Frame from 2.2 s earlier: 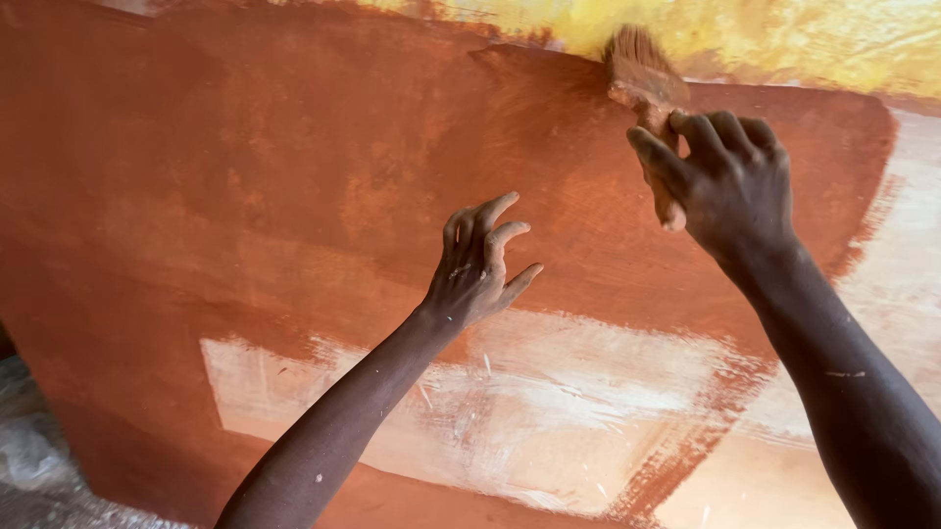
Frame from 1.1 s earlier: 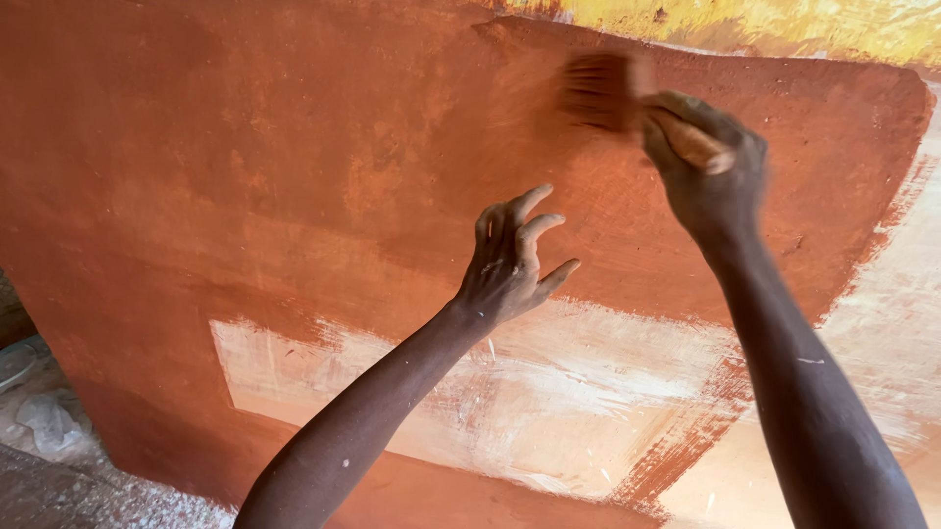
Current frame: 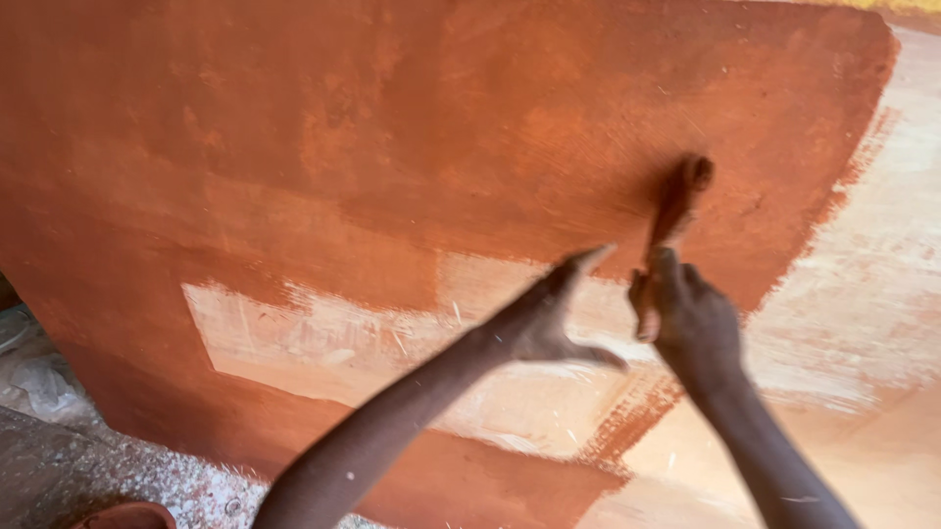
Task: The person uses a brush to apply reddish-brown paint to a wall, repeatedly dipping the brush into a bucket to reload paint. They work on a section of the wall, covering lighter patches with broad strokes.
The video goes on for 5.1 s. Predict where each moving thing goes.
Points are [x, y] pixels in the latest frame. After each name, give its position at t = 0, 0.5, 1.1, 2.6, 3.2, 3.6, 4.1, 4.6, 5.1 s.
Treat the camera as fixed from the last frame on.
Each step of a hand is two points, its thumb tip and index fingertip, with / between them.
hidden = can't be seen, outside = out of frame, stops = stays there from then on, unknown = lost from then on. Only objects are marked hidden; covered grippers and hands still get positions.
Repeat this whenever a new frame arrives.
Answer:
paintbrush: [669, 228] [598, 356] [621, 444] [526, 408] [512, 393] [544, 393] [586, 415] [563, 408] [497, 400]
left hand: [610, 360]/[599, 250] [602, 405]/[580, 376] [560, 461]/[546, 445] [515, 437]/[516, 438] [511, 421]/[510, 423] [459, 386]/[458, 385] [483, 366]/[473, 340] [464, 311]/[515, 300] [473, 325]/[520, 317]
right hand: [642, 284]/[658, 267] [602, 438]/[609, 400] [613, 458]/[594, 443] [502, 423]/[520, 441] [505, 413]/[512, 418] [516, 417]/[537, 418] [542, 432]/[577, 431] [539, 446]/[573, 427] [507, 464]/[519, 419]

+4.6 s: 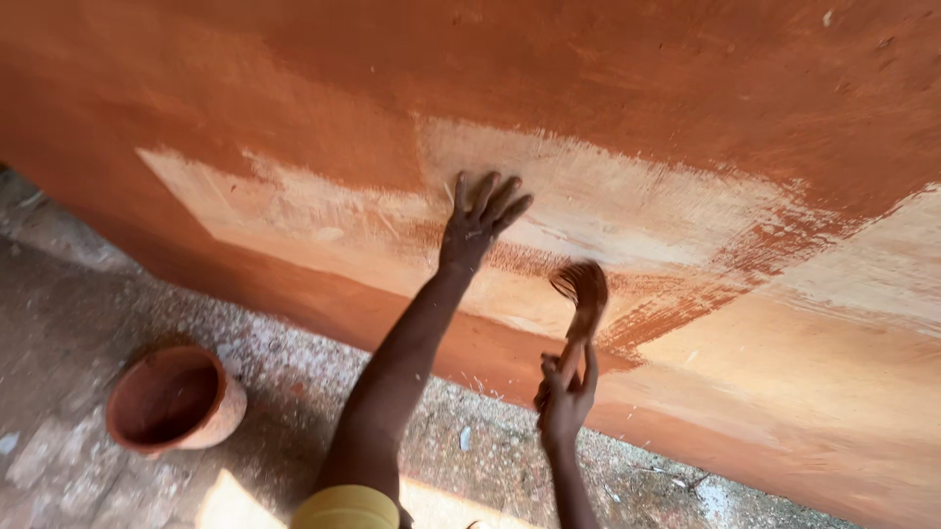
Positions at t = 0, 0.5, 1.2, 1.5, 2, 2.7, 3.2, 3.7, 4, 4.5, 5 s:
paintbrush: [582, 323] [504, 310] [612, 319] [544, 317] [603, 317] [585, 315] [614, 322] outside [738, 207] [756, 175] [772, 148]
left hand: [464, 203]/[530, 191] [477, 219]/[536, 214] [462, 217]/[527, 207] [462, 219]/[529, 207] [455, 236]/[526, 208] [483, 252]/[524, 207] [486, 244]/[527, 205] [594, 112]/[657, 16] [612, 92]/outside [613, 100]/outside [613, 94]/outside
right hand: [550, 366]/[592, 343] [512, 381]/[528, 331] [584, 361]/[612, 333] [535, 377]/[563, 334] [576, 381]/[610, 336] [576, 357]/[603, 325] [626, 388]/[646, 328] [907, 253]/outside [768, 286]/[794, 176] [758, 244]/[767, 171] [752, 278]/[765, 178]

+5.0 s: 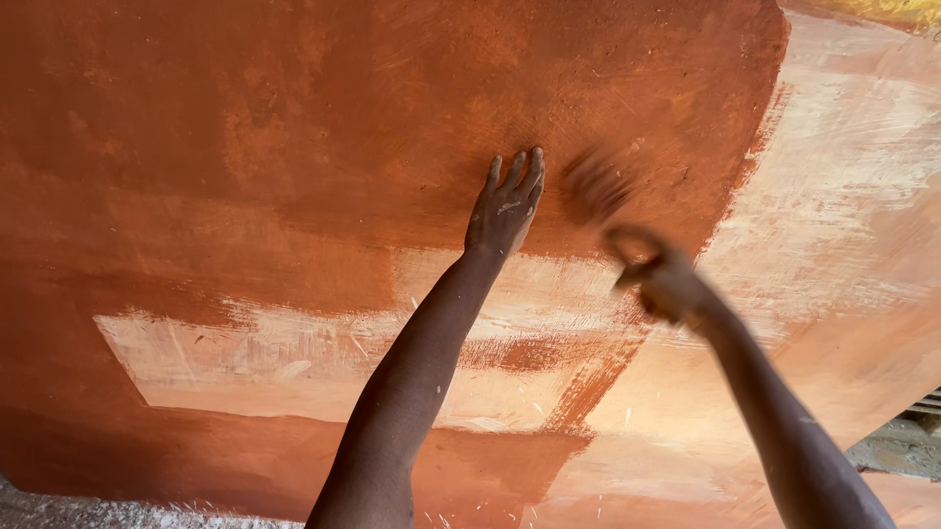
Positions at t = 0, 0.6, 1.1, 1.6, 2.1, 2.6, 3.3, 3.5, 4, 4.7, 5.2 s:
paintbrush: [609, 220] [617, 213] [687, 165] [696, 153] [767, 132] [632, 215] [427, 307] [356, 336] [326, 377] outside outside
left hand: [523, 208]/[540, 160] [521, 206]/[537, 160] [522, 204]/[538, 161] [518, 204]/[540, 160] [519, 205]/[540, 162] [467, 248]/[500, 201] [345, 319]/[335, 316] [320, 334]/[321, 337] [335, 391]/[352, 406] outside outside
right hand: [623, 287]/[612, 236] [616, 255]/[619, 220] [657, 232]/[682, 177] [668, 196]/[696, 165] [728, 167]/[766, 132] [623, 259]/[632, 222] [400, 348]/[424, 325] [377, 378]/[376, 345] [318, 418]/[331, 378] outside outside

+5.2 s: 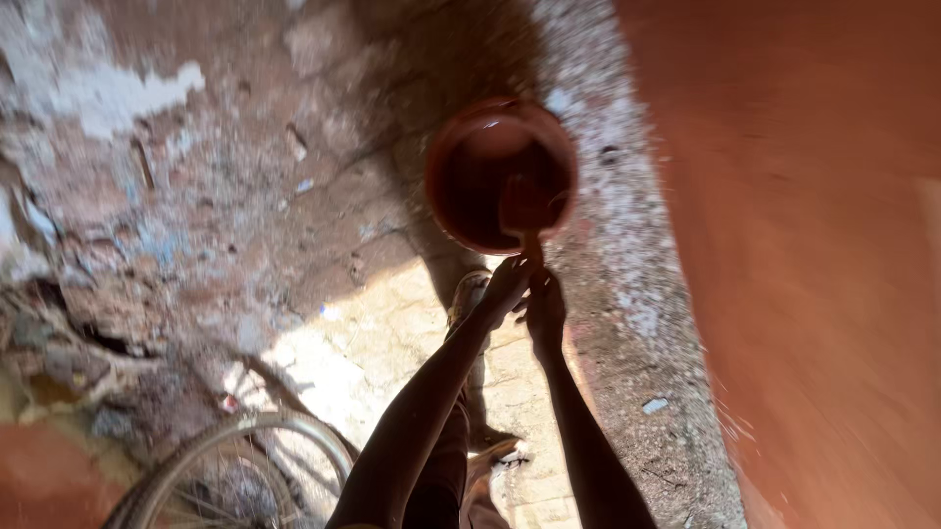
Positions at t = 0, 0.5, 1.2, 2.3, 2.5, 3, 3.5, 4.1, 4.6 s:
paintbrush: [528, 228] [515, 173] [552, 262] outside outside outside outside outside outside
left hand: [534, 262]/[529, 266] [478, 249]/[478, 258] [538, 312]/[536, 314] outside outside outside outside outside outside
right hand: [537, 274]/[533, 268] [523, 200]/[529, 188] [579, 331]/[567, 314] outside outside outside outside outside outside

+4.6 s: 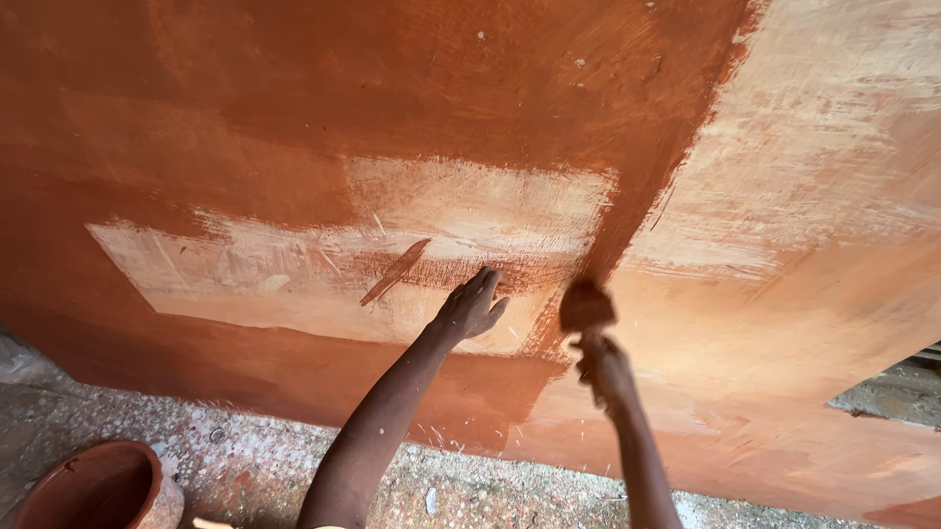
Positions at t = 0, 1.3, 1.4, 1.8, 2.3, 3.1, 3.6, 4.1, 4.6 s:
paintbrush: [588, 323] [490, 287] [461, 281] [350, 266] [435, 241] [395, 232] [439, 216] [420, 206] [413, 206]
left hand: [505, 302]/[502, 284] [354, 257]/[354, 241] [336, 259]/[337, 244] [278, 263]/[274, 245] [280, 262]/[274, 244] [295, 249]/[289, 234] [285, 249]/[279, 234] [297, 247]/[290, 231] [291, 244]/[284, 228]
right hand: [591, 334]/[578, 338] [484, 293]/[477, 297] [456, 287]/[448, 293] [339, 282]/[338, 286] [419, 257]/[434, 255] [385, 246]/[410, 245] [401, 239]/[455, 227] [384, 247]/[428, 225] [387, 231]/[426, 207]

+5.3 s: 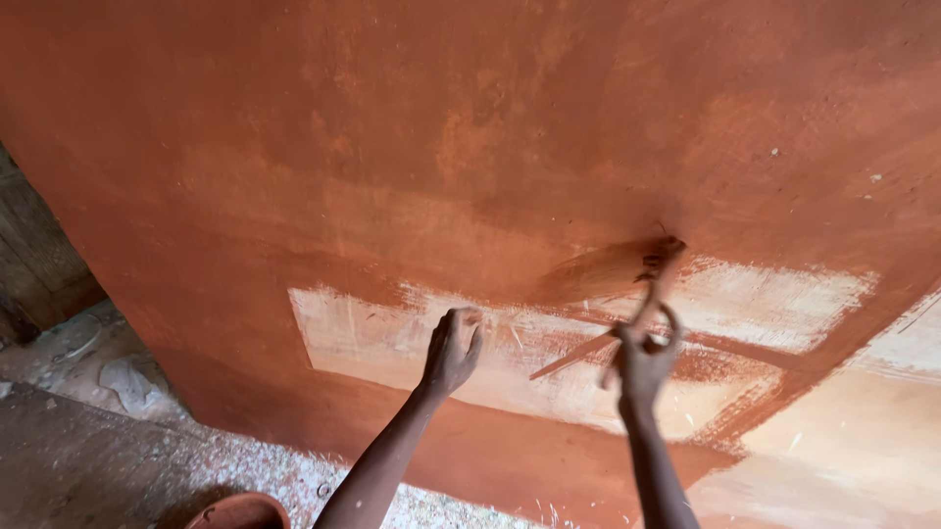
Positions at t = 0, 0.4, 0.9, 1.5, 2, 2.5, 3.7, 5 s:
paintbrush: [653, 294] [576, 304] [536, 308] [714, 309] [813, 323] [795, 323] [745, 306] [757, 285]
left hand: [480, 329]/[474, 312] [509, 326]/[498, 309] [523, 334]/[510, 323] [739, 337]/[712, 308] [806, 356]/[800, 354] [816, 354]/[781, 332] [742, 361]/[697, 314] [762, 223]/[751, 219]
right hand: [619, 326]/[654, 303] [588, 337]/[594, 314] [544, 338]/[544, 301] [724, 351]/[717, 318] [786, 356]/[789, 342] [793, 357]/[778, 336] [770, 341]/[754, 312] [775, 315]/[771, 274]

